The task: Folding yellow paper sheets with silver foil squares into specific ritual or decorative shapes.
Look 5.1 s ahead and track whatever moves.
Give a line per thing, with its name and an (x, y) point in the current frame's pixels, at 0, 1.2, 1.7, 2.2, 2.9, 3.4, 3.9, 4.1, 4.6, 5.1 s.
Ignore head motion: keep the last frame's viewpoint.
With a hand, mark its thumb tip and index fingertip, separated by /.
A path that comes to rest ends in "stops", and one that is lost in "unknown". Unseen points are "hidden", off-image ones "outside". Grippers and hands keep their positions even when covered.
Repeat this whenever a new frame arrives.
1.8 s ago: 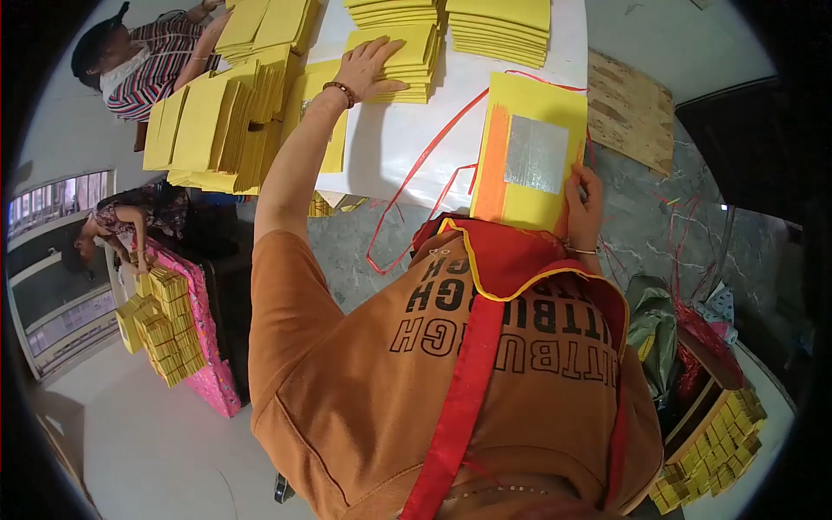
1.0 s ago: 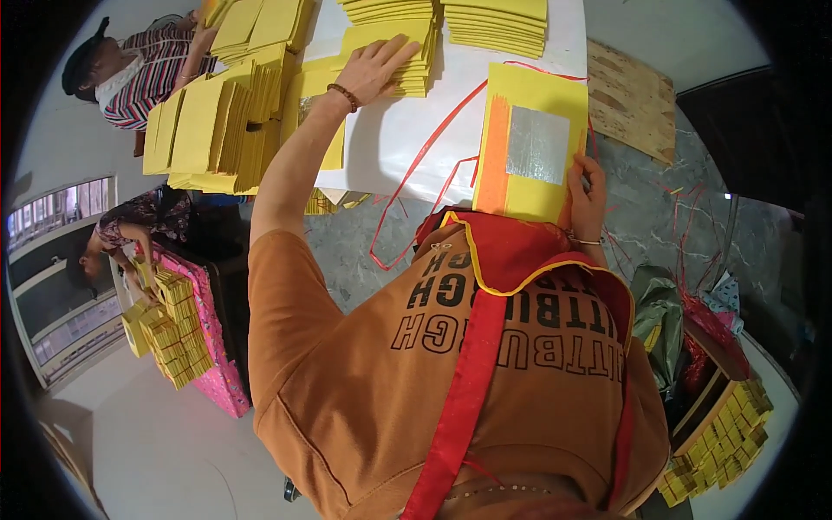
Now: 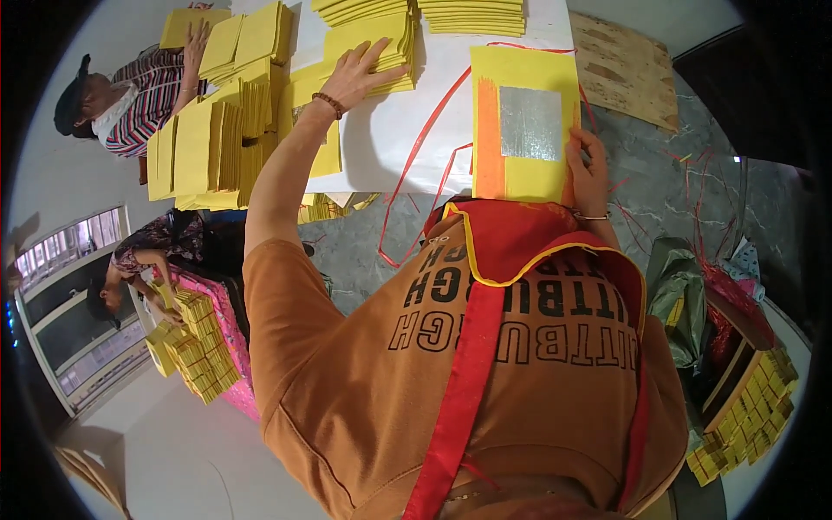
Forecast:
yellow paper sheet with silver foil square: (525, 123) (524, 123) (525, 119) (524, 114) (525, 122) (524, 111) (523, 114) (523, 116) (525, 116) (524, 87)
left hand: (369, 73)/(407, 67) (488, 194)/(503, 177) (487, 169)/(486, 168) (486, 161)/(489, 160) (474, 165)/(489, 154) (481, 112)/(475, 126) (510, 142)/(516, 104) (520, 174)/(527, 131) (511, 153)/(530, 125) (512, 122)/(524, 102)
right hand: (569, 147)/(571, 132) (562, 148)/(567, 130) (574, 139)/(567, 128) (557, 166)/(552, 150) (556, 183)/(553, 171) (557, 129)/(578, 101) (556, 128)/(577, 103) (548, 133)/(573, 108) (567, 141)/(580, 119) (595, 135)/(580, 123)

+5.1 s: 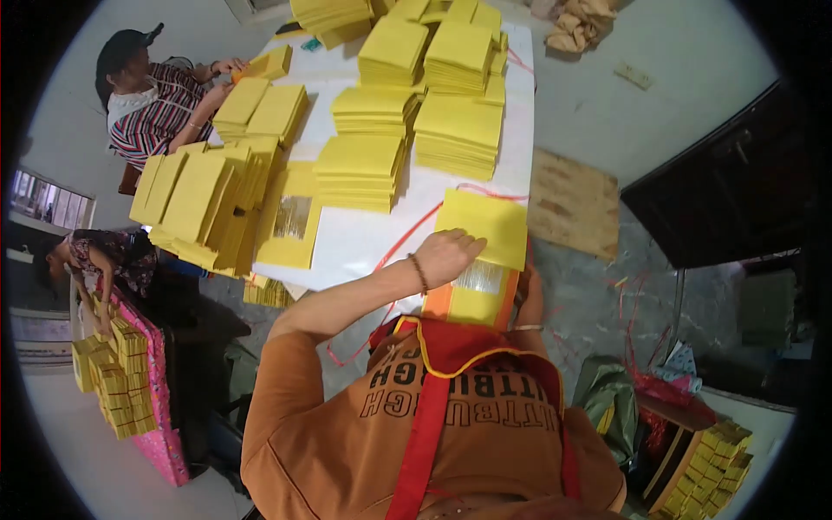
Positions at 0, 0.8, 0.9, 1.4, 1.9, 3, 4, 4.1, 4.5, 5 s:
yellow paper sheet with silver foil square: (482, 230) (368, 151) (367, 150) (366, 157) (362, 152) stops
yellow paper sheet with silver foil square: (476, 283) (476, 283) (476, 283) (476, 283) (476, 283) (481, 267) (481, 271) (480, 270) stops
left hand: (466, 257)/(480, 242) (347, 167)/(360, 149) (344, 164)/(360, 144) (351, 194)/(363, 163) (351, 186)/(374, 153) (446, 285)/(444, 281) (456, 308)/(477, 293) (448, 309)/(475, 304) (438, 316)/(471, 298) (453, 284)/(456, 269)
right hand: (534, 271)/(523, 260) (528, 270)/(520, 266) (527, 271)/(521, 266) (525, 276)/(520, 272) (525, 273)/(525, 264) (512, 298)/(513, 279) (505, 295)/(508, 278) stops

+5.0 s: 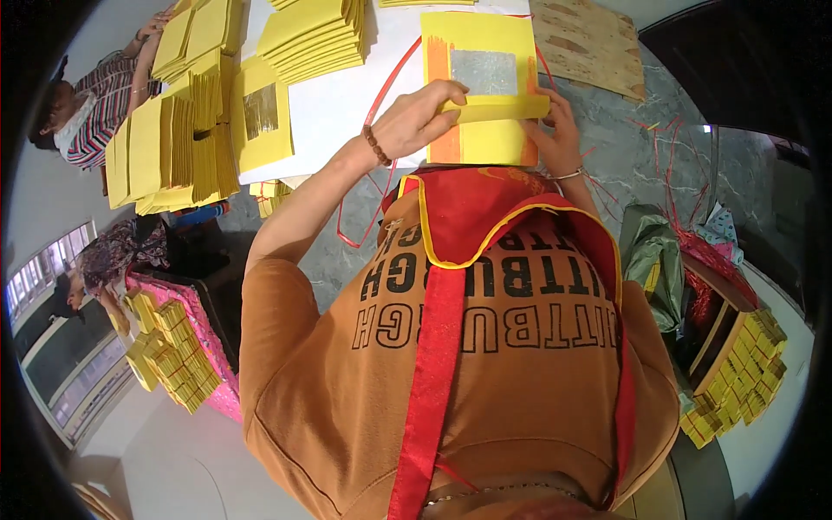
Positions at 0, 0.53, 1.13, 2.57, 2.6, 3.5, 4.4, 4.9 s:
yellow paper sheet with silver foil square: (480, 75) (483, 100) (481, 85) (482, 93) (482, 93) (335, 105) (326, 103) (326, 103)
yellow paper sheet with silver foil square: (484, 144) (484, 144) (484, 144) (484, 144) (484, 144) (484, 144) (479, 84) (483, 84)
left hand: (456, 120)/(456, 102) (420, 139)/(445, 125) (435, 86)/(425, 98) (471, 126)/(493, 97) (474, 126)/(495, 97) (338, 131)/(346, 104) (430, 134)/(432, 113) (462, 145)/(459, 135)
right hand: (527, 122)/(529, 102) (531, 146)/(534, 135) (522, 95)/(541, 79) (533, 112)/(529, 97) (534, 111)/(529, 97) (540, 101)/(538, 92) (512, 119)/(521, 97) (535, 99)/(521, 93)

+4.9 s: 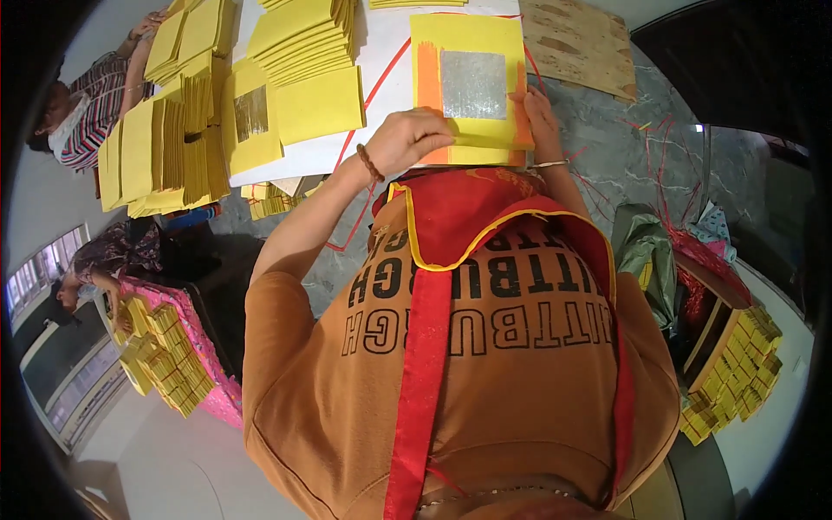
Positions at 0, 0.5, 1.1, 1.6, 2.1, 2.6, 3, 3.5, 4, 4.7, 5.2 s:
yellow paper sheet with silver foil square: (469, 84) (465, 78) (466, 76) (467, 74) (471, 88) (469, 87) (469, 87) (469, 89) (396, 74) (327, 107) (315, 104)
yellow paper sheet with silver foil square: hidden (470, 141) (470, 141) (470, 141) (470, 141) (470, 141) (470, 141) (470, 141) (470, 141) (470, 141) (463, 82)
left hand: (450, 146)/(447, 136) (445, 123)/(446, 126) (445, 124)/(445, 128) (415, 113)/(441, 96) (425, 113)/(418, 115) (427, 89)/(415, 95) (466, 149)/(471, 101) (458, 130)/(473, 96) (360, 99)/(378, 65) (324, 139)/(326, 102) (440, 169)/(460, 141)
right hand: (525, 99)/(510, 94) (534, 95)/(510, 95) (521, 110)/(515, 90) (510, 124)/(510, 109) (507, 129)/(507, 115) (509, 105)/(513, 84) (508, 104)/(513, 84) (516, 117)/(515, 99) (563, 102)/(546, 85) (523, 112)/(528, 94) (500, 120)/(509, 98)

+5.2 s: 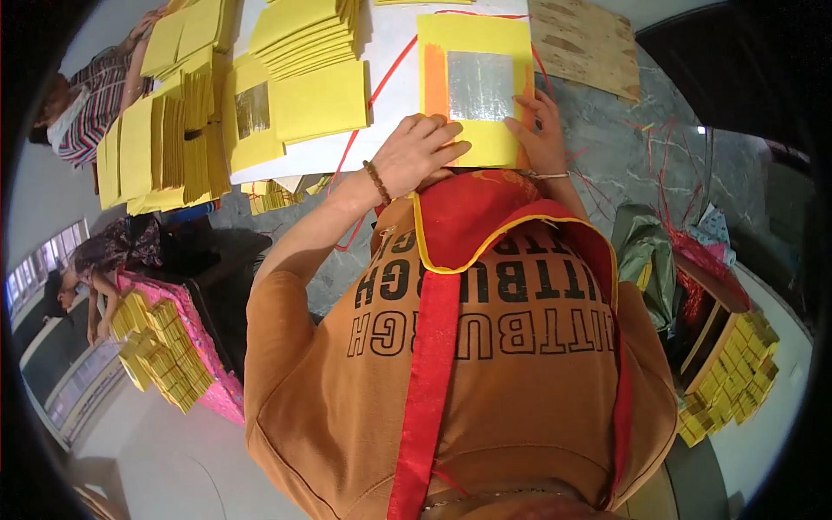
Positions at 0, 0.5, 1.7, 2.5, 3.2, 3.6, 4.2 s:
yellow paper sheet with silver foil square: (476, 87) (479, 94) (478, 85) (481, 84) (476, 83) (475, 85) (471, 67)
left hand: (445, 171)/(467, 143) (452, 141)/(448, 139) (453, 148)/(452, 139) (432, 92)/(420, 103) (448, 95)/(438, 57) (474, 145)/(477, 98) (469, 95)/(479, 76)
right hand: (507, 122)/(517, 100) (521, 110)/(518, 98) (513, 138)/(511, 120) (515, 113)/(518, 99) (513, 93)/(529, 72) (505, 105)/(519, 82) (521, 115)/(550, 81)

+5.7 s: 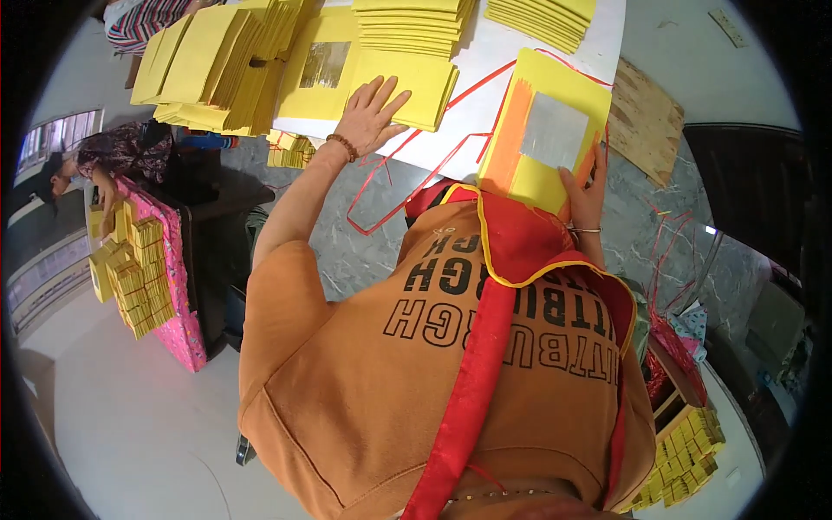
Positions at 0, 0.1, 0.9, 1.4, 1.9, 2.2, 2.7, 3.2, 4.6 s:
left hand: (401, 124)/(407, 92) (402, 125)/(407, 91) (502, 183)/(512, 142) (497, 198)/(524, 183) (504, 198)/(538, 168) (499, 192)/(532, 168) (500, 188)/(518, 176) (509, 175)/(508, 168) (487, 125)/(516, 122)
right hand: (561, 169)/(593, 144) (561, 168)/(592, 145) (573, 166)/(589, 147) (568, 168)/(577, 151) (593, 166)/(589, 138) (590, 167)/(586, 139) (565, 183)/(569, 173) (573, 178)/(569, 170) (565, 178)/(570, 168)

